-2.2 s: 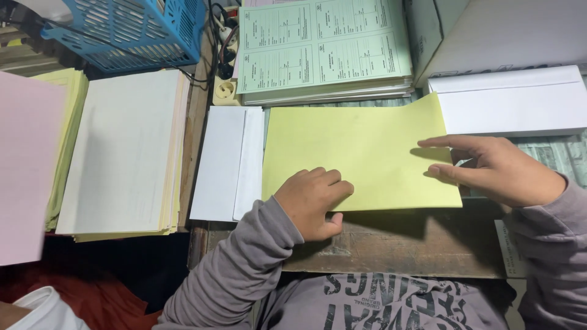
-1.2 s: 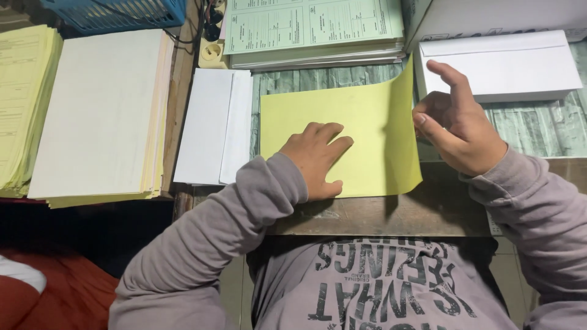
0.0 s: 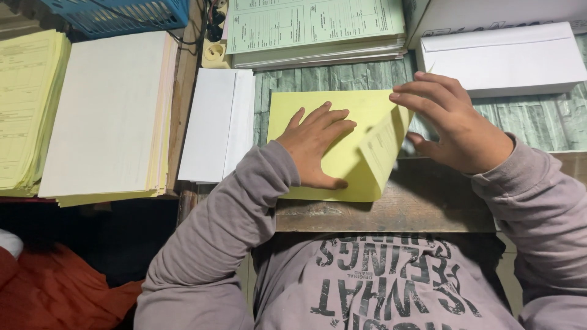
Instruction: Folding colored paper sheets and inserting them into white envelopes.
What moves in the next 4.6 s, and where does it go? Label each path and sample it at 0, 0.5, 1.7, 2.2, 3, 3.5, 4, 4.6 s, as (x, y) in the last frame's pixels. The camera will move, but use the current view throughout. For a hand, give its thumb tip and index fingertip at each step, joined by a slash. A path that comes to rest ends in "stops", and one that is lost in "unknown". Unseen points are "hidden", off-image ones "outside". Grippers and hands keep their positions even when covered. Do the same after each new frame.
yellow printed paper sheet: (343, 143) (388, 144) (375, 94) (374, 135) (344, 136) (341, 137) stops
left hand: (344, 189)/(353, 125) (305, 134)/(336, 116) (279, 77)/(213, 17) (337, 153)/(339, 113) (343, 173)/(346, 127) stops
right hand: (410, 139)/(397, 100) (490, 113)/(478, 96) (474, 90)/(482, 75) (441, 120)/(450, 98) (408, 153)/(396, 131) (389, 165)/(379, 138) (378, 168)/(369, 140) (377, 178)/(366, 144)

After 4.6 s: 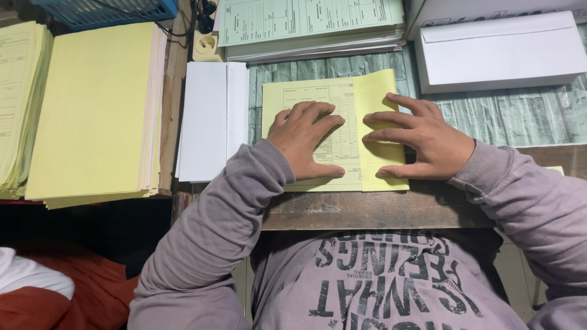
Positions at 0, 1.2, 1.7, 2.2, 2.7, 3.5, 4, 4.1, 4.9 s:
left hand: (342, 172)/(341, 123) (350, 172)/(348, 117) (357, 170)/(343, 110) (364, 174)/(356, 105) (364, 175)/(355, 108) (364, 175)/(356, 108) (364, 175)/(356, 107) (364, 175)/(356, 108) (366, 173)/(356, 100)
right hand: (376, 173)/(364, 139) (374, 175)/(362, 139) (374, 174)/(361, 139) (373, 174)/(361, 139) (369, 132)/(377, 90) (383, 170)/(392, 135) (373, 130)/(387, 97) (382, 169)/(392, 133) (380, 129)/(387, 70)

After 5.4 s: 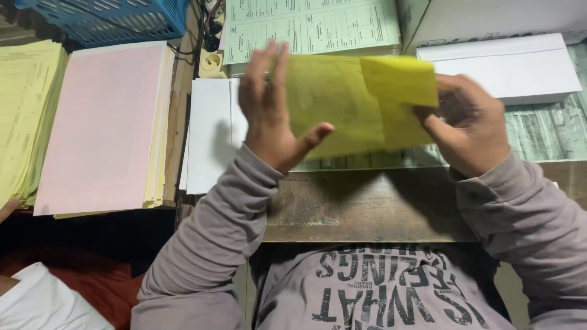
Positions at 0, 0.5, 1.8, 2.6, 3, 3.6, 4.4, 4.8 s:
yellow printed paper sheet: (353, 105) (365, 139) (342, 140) (332, 129) (332, 130) (330, 138) stops
left hand: (329, 135)/(288, 55) (338, 154)/(342, 114) (337, 162)/(333, 111) (345, 162)/(335, 101) (345, 163)/(335, 102) (343, 176)/(339, 111) stops
right hand: (413, 120)/(419, 83) (420, 157)/(406, 145) (368, 156)/(365, 124) (365, 146)/(355, 115) (367, 148)/(357, 112) (365, 163)/(357, 117) (364, 156)/(360, 112) (363, 142)/(359, 100)

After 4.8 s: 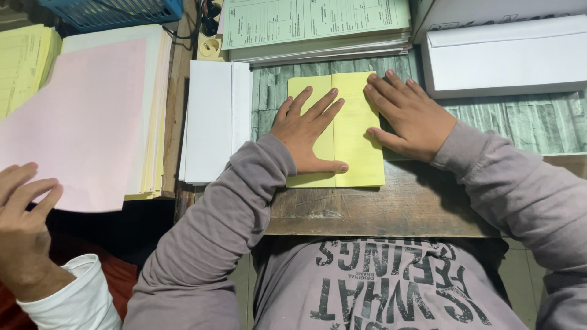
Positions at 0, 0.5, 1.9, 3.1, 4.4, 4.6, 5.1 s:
yellow printed paper sheet: (334, 130) (332, 132) (351, 114) (353, 130) (356, 137) stops
left hand: (348, 168)/(342, 101) (344, 178)/(344, 101) (278, 73)/(307, 76) (339, 139)/(354, 128) (362, 162)/(360, 110) (362, 162)/(361, 110) (362, 164)/(356, 114)
right hand: (367, 134)/(364, 90) (409, 264)/(372, 199) (387, 125)/(382, 121) (376, 142)/(370, 112) (379, 163)/(375, 91) (378, 165)/(376, 93) (379, 128)/(365, 87)

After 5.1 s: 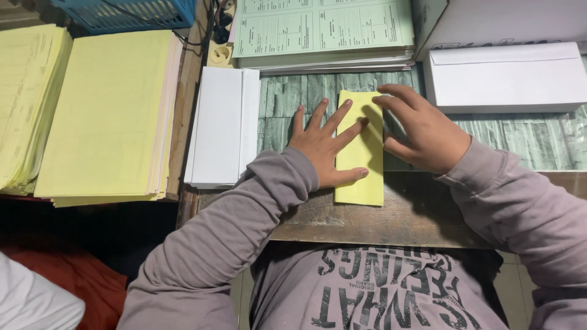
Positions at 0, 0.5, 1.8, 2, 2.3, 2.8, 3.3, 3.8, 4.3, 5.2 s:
yellow printed paper sheet: (360, 148) (360, 148) (361, 144) (360, 144) (362, 145) (364, 152) (364, 152) (364, 152) (364, 152) (371, 150)
white envelope: (510, 75) (510, 75) (510, 75) (510, 73) (527, 28) (385, 95) (378, 103) (379, 88) (381, 95) (335, 79)
left hand: (366, 174)/(361, 125) (365, 178)/(348, 124) (367, 140)/(348, 141) (373, 142)/(349, 142) (376, 140)/(354, 140) (380, 142)/(379, 111) (370, 131)/(370, 112) (342, 101)/(327, 59) (392, 148)/(317, 51) (328, 90)/(300, 43)
right hand: (383, 139)/(370, 100) (353, 127)/(334, 90) (478, 112)/(478, 70) (486, 104)/(484, 90) (512, 62)/(506, 54) (369, 139)/(368, 126) (386, 135)/(391, 72) (391, 108)/(391, 89) (380, 127)/(384, 93) (370, 171)/(351, 133)

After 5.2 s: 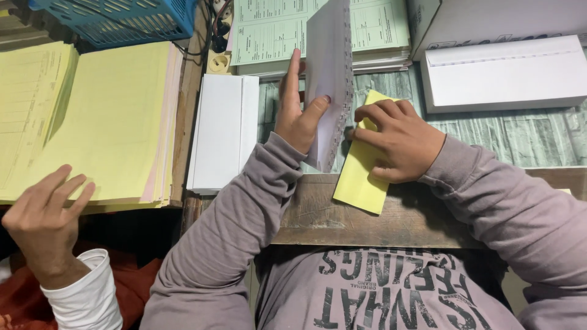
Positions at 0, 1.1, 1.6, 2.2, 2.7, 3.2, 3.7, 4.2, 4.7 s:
yellow printed paper sheet: (371, 152) (460, 81) (418, 90) (416, 80) (394, 97) (399, 100) (395, 104) (387, 102) (387, 113)
white envelope: (328, 84) (325, 83) (333, 92) (337, 90) (338, 91) (338, 92) (349, 93) (353, 94) (372, 97)
left hand: (324, 95)/(295, 49) (328, 94)/(280, 55) (339, 104)/(281, 54) (345, 111)/(285, 52) (353, 115)/(293, 54) (354, 116)/(289, 55) (373, 127)/(303, 56) (373, 126)/(303, 57) (380, 130)/(312, 58)
right hand: (370, 173)/(350, 135) (511, 67)/(408, 69) (432, 90)/(437, 94) (402, 104)/(404, 77) (395, 109)/(385, 90) (401, 103)/(392, 98) (389, 111)/(388, 102) (389, 115)/(384, 103) (383, 119)/(382, 100)

